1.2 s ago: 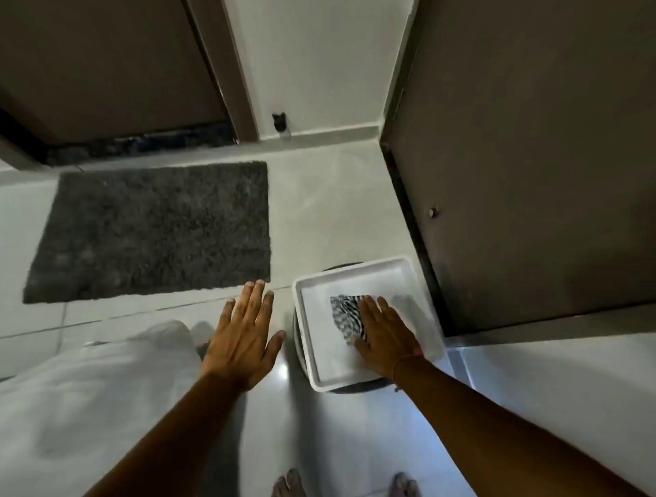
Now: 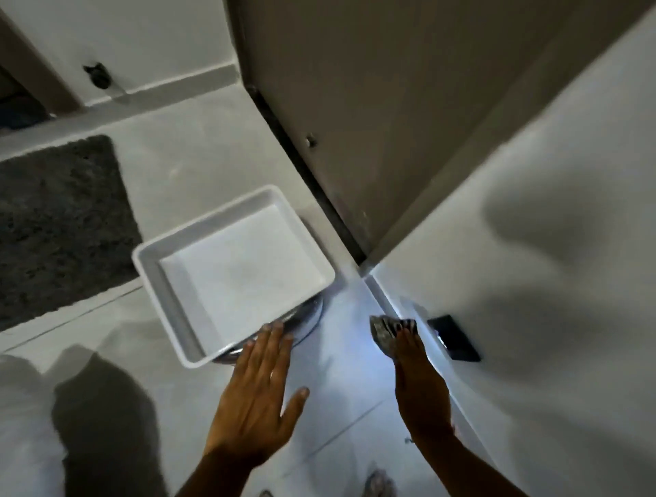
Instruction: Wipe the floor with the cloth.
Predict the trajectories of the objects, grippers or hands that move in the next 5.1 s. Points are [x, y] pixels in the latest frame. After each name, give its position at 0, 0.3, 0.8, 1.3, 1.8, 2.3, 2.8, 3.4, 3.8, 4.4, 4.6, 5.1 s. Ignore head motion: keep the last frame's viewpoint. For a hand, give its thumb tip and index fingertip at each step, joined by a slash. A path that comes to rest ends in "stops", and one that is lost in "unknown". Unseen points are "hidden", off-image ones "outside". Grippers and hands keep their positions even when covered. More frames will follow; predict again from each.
black and white patterned cloth: [390, 333] [408, 362] [403, 356] [376, 319] [365, 302] [372, 316] [381, 327] [394, 347] [393, 346] [382, 329] [423, 391] [405, 365]
left hand: [304, 390]/[286, 340] [339, 400]/[331, 364] [331, 384]/[326, 352] [332, 381]/[326, 347] [334, 378]/[324, 346] [335, 379]/[325, 348] [334, 378]/[323, 344] [335, 380]/[324, 342] stops
right hand: [402, 362]/[402, 330] [418, 400]/[412, 372] [399, 382]/[401, 361] [383, 342]/[379, 319] [377, 329]/[372, 306] [386, 342]/[382, 319] [392, 351]/[391, 331] [405, 379]/[399, 356] [407, 377]/[398, 354] [399, 355]/[391, 337] [433, 427]/[430, 405] [417, 403]/[411, 375]

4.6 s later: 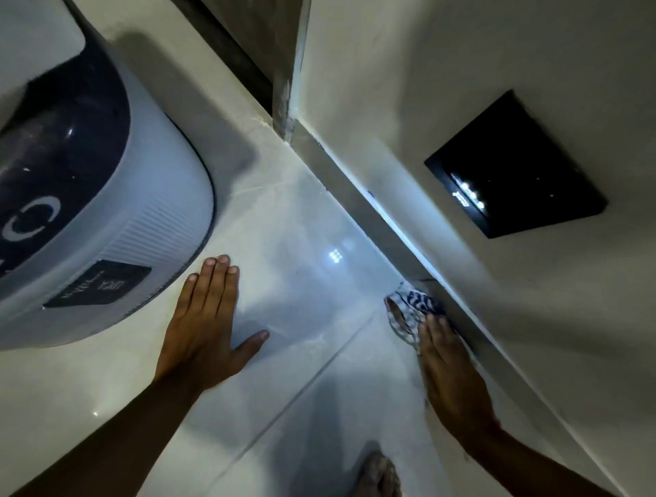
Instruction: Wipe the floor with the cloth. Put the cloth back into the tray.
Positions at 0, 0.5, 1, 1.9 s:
black and white patterned cloth: [413, 313] [381, 278] [281, 165] [296, 97]
left hand: [265, 329]/[230, 270] [266, 330]/[229, 269] [267, 330]/[231, 269] outside
right hand: [436, 364]/[427, 330] [405, 332]/[392, 291] [315, 208]/[290, 170] [395, 184]/[368, 113]

